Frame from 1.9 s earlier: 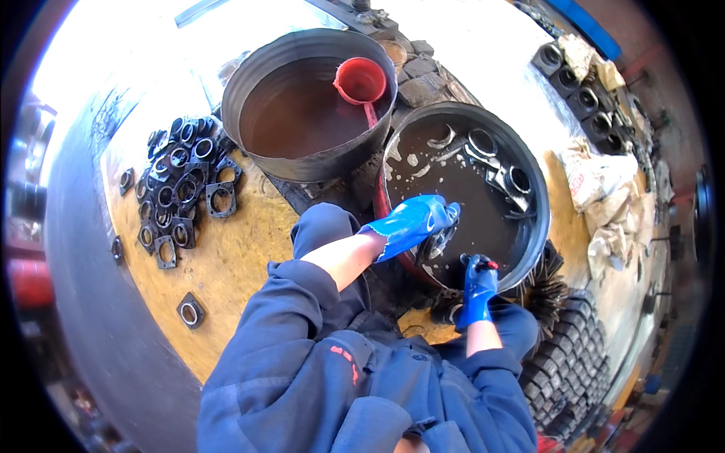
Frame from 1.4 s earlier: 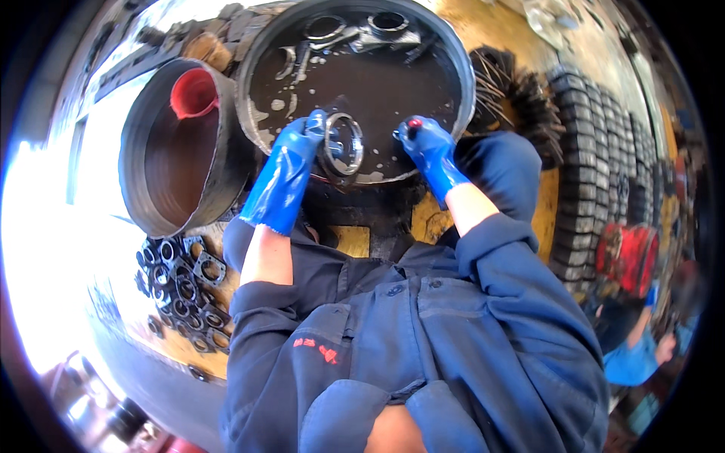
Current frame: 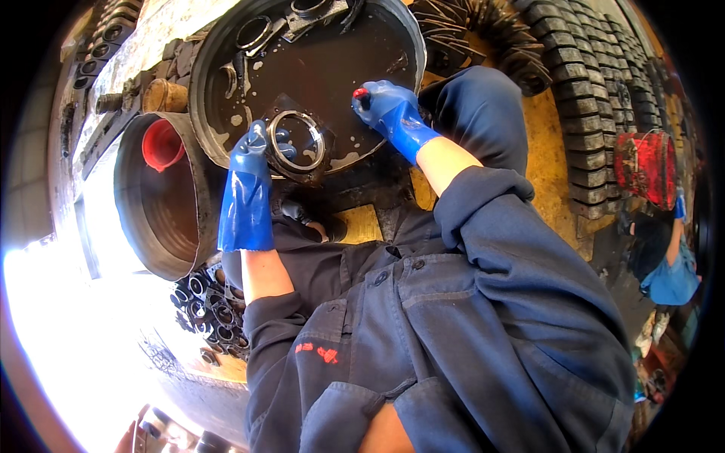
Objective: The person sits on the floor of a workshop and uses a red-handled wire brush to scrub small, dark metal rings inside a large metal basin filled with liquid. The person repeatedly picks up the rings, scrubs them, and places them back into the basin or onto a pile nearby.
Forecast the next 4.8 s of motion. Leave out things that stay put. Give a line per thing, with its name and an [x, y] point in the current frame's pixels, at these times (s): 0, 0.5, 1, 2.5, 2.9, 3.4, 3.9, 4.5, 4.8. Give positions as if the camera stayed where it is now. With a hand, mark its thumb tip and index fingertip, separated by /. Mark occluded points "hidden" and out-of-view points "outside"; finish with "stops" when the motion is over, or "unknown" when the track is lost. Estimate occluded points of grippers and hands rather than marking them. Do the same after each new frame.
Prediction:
red-tipped cleaning brush: [362, 99] [363, 98] [361, 99] [361, 98] [360, 98] [351, 99] [360, 95] [369, 85] [372, 81]
dark metal flange with wide shiny ring: [297, 144] [297, 143] [294, 145] [290, 145] [287, 147] [260, 153] [293, 130] [190, 321] [220, 323]
left hand: [254, 122]/[276, 129] [254, 123]/[273, 127] [253, 125]/[272, 129] [250, 125]/[271, 130] [250, 127]/[268, 132] [239, 134]/[257, 134] [225, 180]/[247, 167] [224, 402]/[220, 389] [307, 389]/[309, 377]
right hand: [358, 98]/[367, 97] [358, 99]/[368, 97] [356, 101]/[365, 95] [357, 100]/[365, 95] [356, 99]/[367, 97] [354, 103]/[362, 97] [351, 96]/[359, 93] [358, 85]/[367, 84] [363, 80]/[370, 81]

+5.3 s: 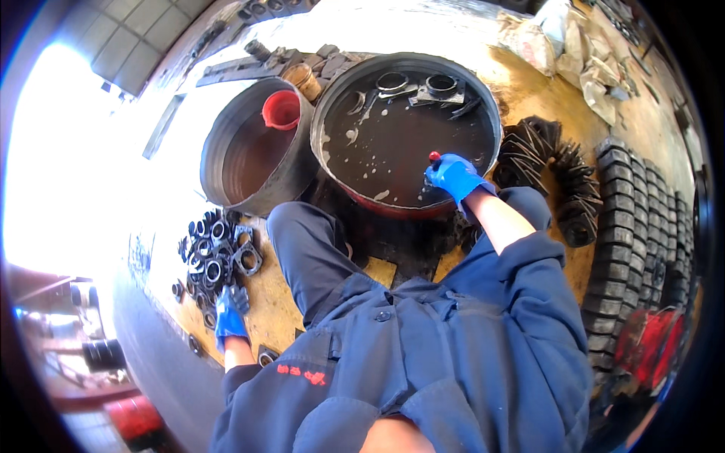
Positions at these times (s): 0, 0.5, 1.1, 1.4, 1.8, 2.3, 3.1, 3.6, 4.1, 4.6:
red-tipped cleaning brush: [434, 165] [420, 155] [414, 161] [410, 162] [413, 154] [419, 147] [418, 143] [420, 145] [383, 151] [398, 141]
greasy dark metal flange ring: [361, 104] [361, 104] [361, 104] [357, 101] [346, 101] [379, 137] [385, 163] [383, 163] [371, 161] [372, 164]
left hand: [225, 286]/[237, 287] [339, 148]/[323, 136] [359, 124]/[341, 110] [357, 121]/[345, 113] [344, 97]/[331, 101] [355, 123]/[356, 135] [355, 144]/[356, 156] [356, 142]/[357, 155] [364, 151]/[362, 158] [345, 149]/[348, 157]
right hand: [431, 168]/[438, 169] [422, 162]/[424, 163] [416, 164]/[420, 171] [415, 165]/[416, 170] [418, 162]/[415, 166] [410, 153]/[414, 156] [402, 139]/[403, 150] [411, 138]/[411, 147] [391, 151]/[390, 156] [395, 136]/[390, 143]

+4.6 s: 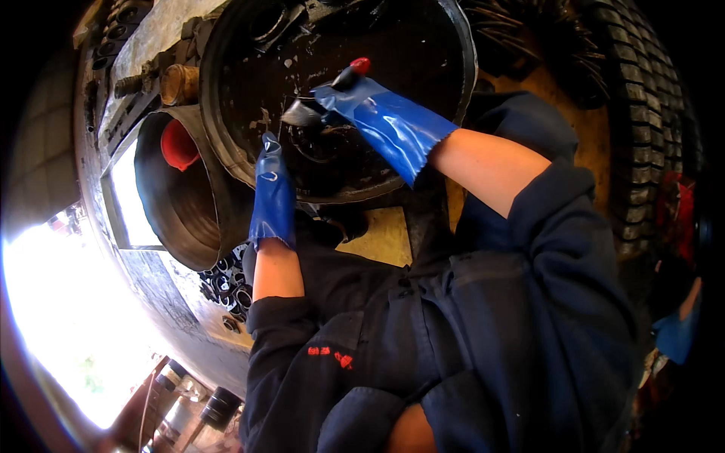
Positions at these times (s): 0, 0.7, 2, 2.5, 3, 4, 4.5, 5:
red-tipped cleaning brush: [327, 92] [339, 131] [324, 133] [341, 104] [319, 137] [345, 100] [328, 131] [335, 98]
greasy dark metal flange ring: [313, 136] [311, 131] [314, 125] [318, 123] [311, 123] [323, 122] [320, 127] [307, 114]
left hand: [272, 135]/[282, 136] [271, 135]/[281, 136] [271, 123]/[281, 128] [272, 116]/[282, 123] [268, 118]/[274, 125] [284, 107]/[286, 115] [303, 121]/[289, 117] [273, 86]/[281, 94]
right hand: [318, 91]/[319, 100] [327, 134]/[331, 135] [330, 134]/[325, 122] [335, 99]/[328, 108] [325, 141]/[316, 129] [348, 94]/[341, 103] [332, 133]/[326, 127] [329, 117]/[335, 110]

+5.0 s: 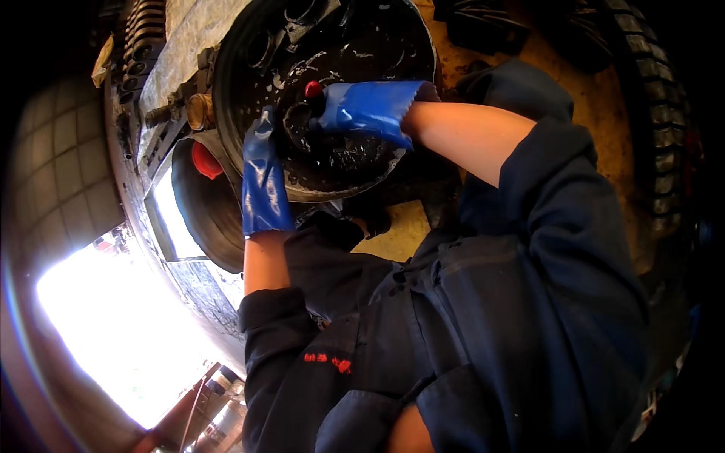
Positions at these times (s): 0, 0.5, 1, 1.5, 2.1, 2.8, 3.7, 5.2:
red-tipped cleaning brush: [316, 111] [318, 115] [322, 137] [326, 133] [319, 120] [330, 152] [316, 121] [316, 148]
greasy dark metal flange ring: [304, 128] [311, 149] [322, 155] [322, 156] [306, 140] [321, 155] [322, 150] [320, 161]
left hand: [267, 111]/[280, 115] [303, 128]/[296, 125] [306, 126]/[306, 122] [328, 161]/[306, 150] [287, 129]/[277, 128] [301, 127]/[309, 127] [301, 125]/[308, 131] [296, 159]/[304, 154]
right hand: [312, 129]/[320, 121] [309, 136]/[320, 133] [339, 153]/[341, 146] [337, 146]/[344, 140] [318, 139]/[327, 133] [346, 159]/[336, 150] [326, 140]/[330, 139] [324, 148]/[315, 141]

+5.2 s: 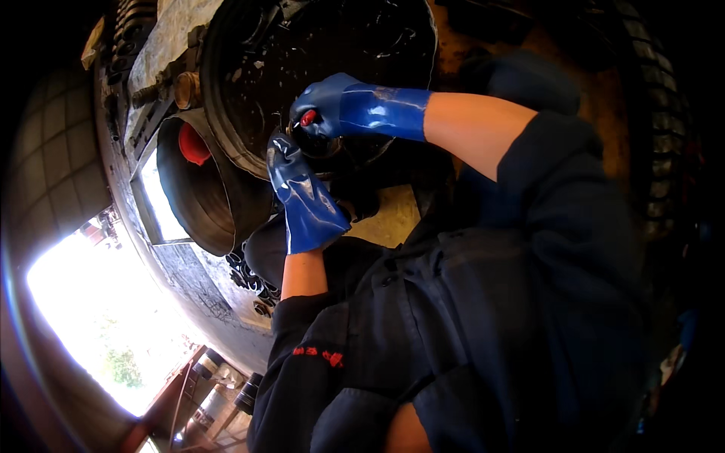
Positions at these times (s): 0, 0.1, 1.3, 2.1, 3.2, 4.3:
red-tipped cleaning brush: [309, 125] [309, 123] [316, 74] [328, 89] [316, 63] [302, 77]
greasy dark metal flange ring: [313, 138] [314, 138] [309, 126] [310, 118] [308, 123] [298, 126]
left hand: [288, 136]/[295, 131] [285, 136]/[294, 132] [296, 141]/[290, 123] [287, 112]/[291, 111] [291, 133]/[297, 125] [262, 116]/[279, 107]
right hand: [317, 125]/[309, 118] [309, 125]/[300, 116] [308, 90]/[319, 90] [336, 103]/[342, 95] [313, 81]/[331, 83] [299, 86]/[313, 85]

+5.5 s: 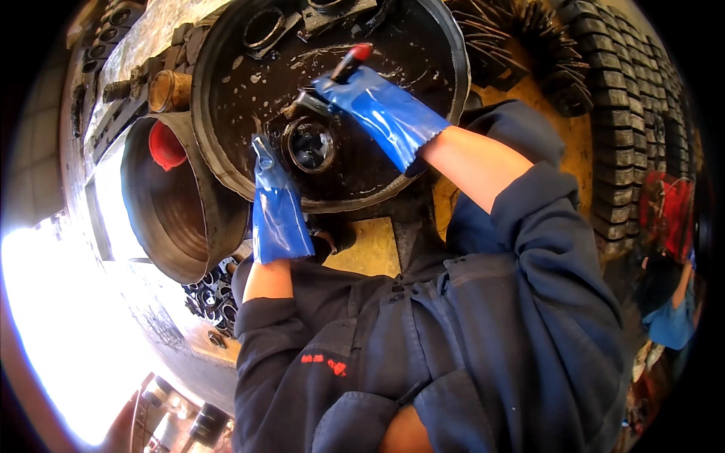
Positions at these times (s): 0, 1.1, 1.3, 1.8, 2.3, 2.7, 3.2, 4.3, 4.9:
red-tipped cleaning brush: [330, 83] [293, 145] [319, 178] [358, 109] [322, 118] [353, 84] [349, 88] [301, 83] [312, 88]
greasy dark metal flange ring: [308, 144] [293, 150] [300, 141] [306, 141] [272, 133] [288, 136] [285, 129] [298, 140] [304, 140]
left hand: [254, 142]/[273, 135] [253, 128]/[277, 121] [254, 128]/[281, 122] [269, 137]/[280, 128] [252, 173]/[239, 155] [240, 126]/[255, 123] [237, 121]/[257, 112] [257, 133]/[268, 116] [259, 142]/[247, 128]
right hand: [313, 90]/[320, 97] [290, 152]/[279, 141] [323, 181]/[301, 174] [346, 115]/[354, 113] [306, 125]/[304, 124] [343, 83]/[353, 94] [351, 92]/[337, 93] [299, 94]/[302, 94] [300, 83]/[315, 91]

